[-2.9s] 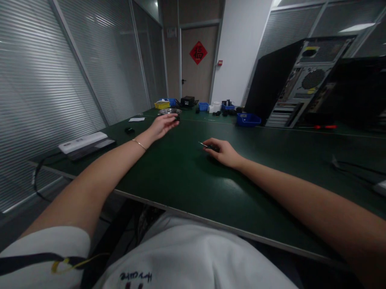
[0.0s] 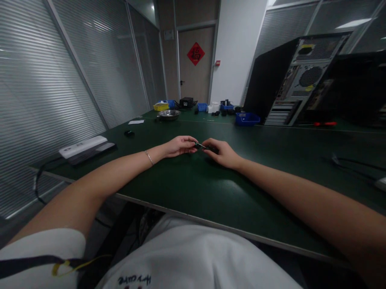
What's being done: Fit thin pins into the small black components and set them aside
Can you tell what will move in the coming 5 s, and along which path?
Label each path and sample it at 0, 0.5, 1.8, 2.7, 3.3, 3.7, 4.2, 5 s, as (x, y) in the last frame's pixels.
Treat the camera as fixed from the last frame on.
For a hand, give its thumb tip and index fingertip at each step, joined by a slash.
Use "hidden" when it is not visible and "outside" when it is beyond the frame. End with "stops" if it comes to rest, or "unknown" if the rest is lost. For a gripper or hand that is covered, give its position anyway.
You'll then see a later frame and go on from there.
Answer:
small black electronic component: (195, 145) (195, 143) (195, 145) (197, 145) (186, 135) (196, 142) (197, 143) (198, 146)
left hand: (194, 146)/(197, 143) (196, 145)/(197, 141) (194, 146)/(196, 142) (196, 146)/(199, 141) (189, 139)/(189, 134) (195, 145)/(200, 139) (197, 144)/(203, 142) (198, 144)/(205, 144)

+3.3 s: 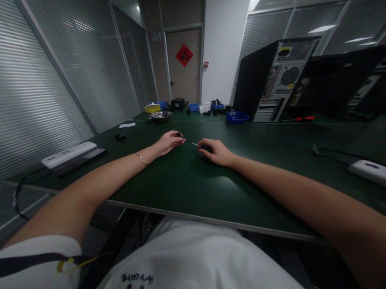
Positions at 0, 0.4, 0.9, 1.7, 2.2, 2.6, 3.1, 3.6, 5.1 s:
small black electronic component: (180, 136) (190, 142) (191, 143) (192, 146) (192, 143) (157, 122) (101, 126) (104, 127) (109, 125)
left hand: (183, 139)/(183, 134) (190, 144)/(194, 139) (191, 143)/(197, 142) (193, 144)/(199, 143) (191, 144)/(197, 139) (157, 120)/(160, 120) (99, 126)/(98, 124) (104, 125)/(101, 125) (109, 123)/(108, 122)

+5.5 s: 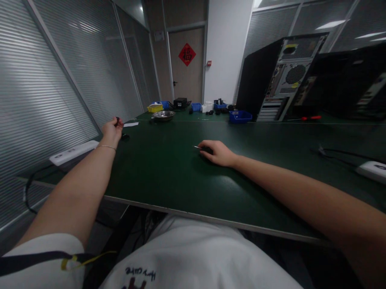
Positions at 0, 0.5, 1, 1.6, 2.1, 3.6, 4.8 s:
small black electronic component: (118, 120) (199, 142) (198, 145) (170, 119) (136, 121) (195, 144) (191, 139)
left hand: (117, 119)/(118, 118) (197, 141)/(199, 139) (198, 145)/(201, 143) (169, 119)/(172, 120) (138, 118)/(141, 121) (195, 145)/(198, 142) (190, 141)/(189, 136)
right hand: (203, 154)/(198, 150) (202, 148)/(201, 142) (202, 147)/(202, 144) (204, 147)/(200, 142) (203, 148)/(200, 146) stops

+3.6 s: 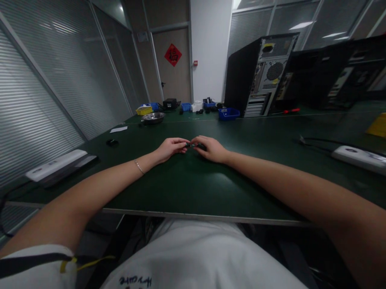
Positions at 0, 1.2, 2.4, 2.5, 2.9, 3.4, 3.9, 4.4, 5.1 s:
small black electronic component: (187, 144) (182, 140) (186, 143) (186, 143) (185, 144) (186, 146) (184, 143) (185, 145) (177, 141)
left hand: (186, 145)/(189, 142) (182, 141)/(180, 137) (185, 146)/(188, 140) (186, 146)/(188, 140) (186, 146)/(190, 142) (186, 146)/(189, 143) (187, 148)/(190, 143) (185, 152)/(189, 150) (179, 145)/(182, 140)
right hand: (197, 150)/(191, 145) (195, 149)/(191, 146) (196, 149)/(192, 146) (196, 149)/(192, 146) (196, 149)/(192, 147) (196, 149)/(192, 148) (196, 147)/(194, 146) (196, 151)/(192, 148) (194, 155)/(186, 154)

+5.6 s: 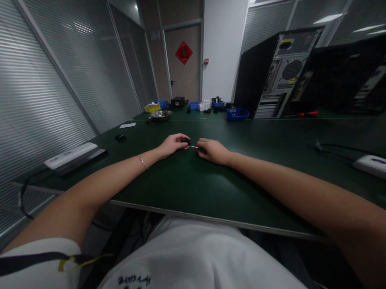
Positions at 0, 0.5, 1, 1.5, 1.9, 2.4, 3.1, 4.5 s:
small black electronic component: (186, 141) (194, 145) (179, 126) (93, 125) hidden hidden (168, 124) (189, 145)
small black-handled screwdriver: (200, 149) (203, 142) (207, 139) (203, 141) (201, 142) (202, 143) (202, 140) (204, 147)
left hand: (188, 146)/(190, 140) (198, 151)/(200, 145) (177, 128)/(178, 125) (93, 126)/(86, 128) unknown
right hand: (199, 153)/(197, 152) (198, 146)/(197, 145) (198, 142)/(201, 141) (197, 146)/(196, 145) (197, 146)/(196, 145) (197, 148)/(196, 146) (197, 143)/(196, 141) (201, 149)/(198, 148)

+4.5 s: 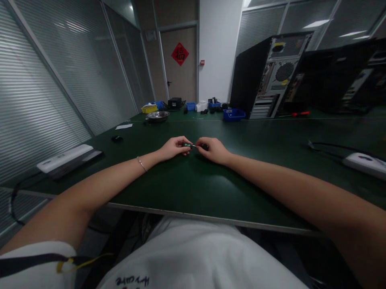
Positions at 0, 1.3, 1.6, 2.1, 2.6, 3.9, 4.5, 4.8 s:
left hand: (191, 149)/(192, 145) (187, 142)/(189, 139) (190, 146)/(192, 141) (192, 150)/(195, 144) (192, 150)/(192, 141) (193, 150)/(199, 138) (188, 144)/(193, 136) (188, 143)/(194, 139)

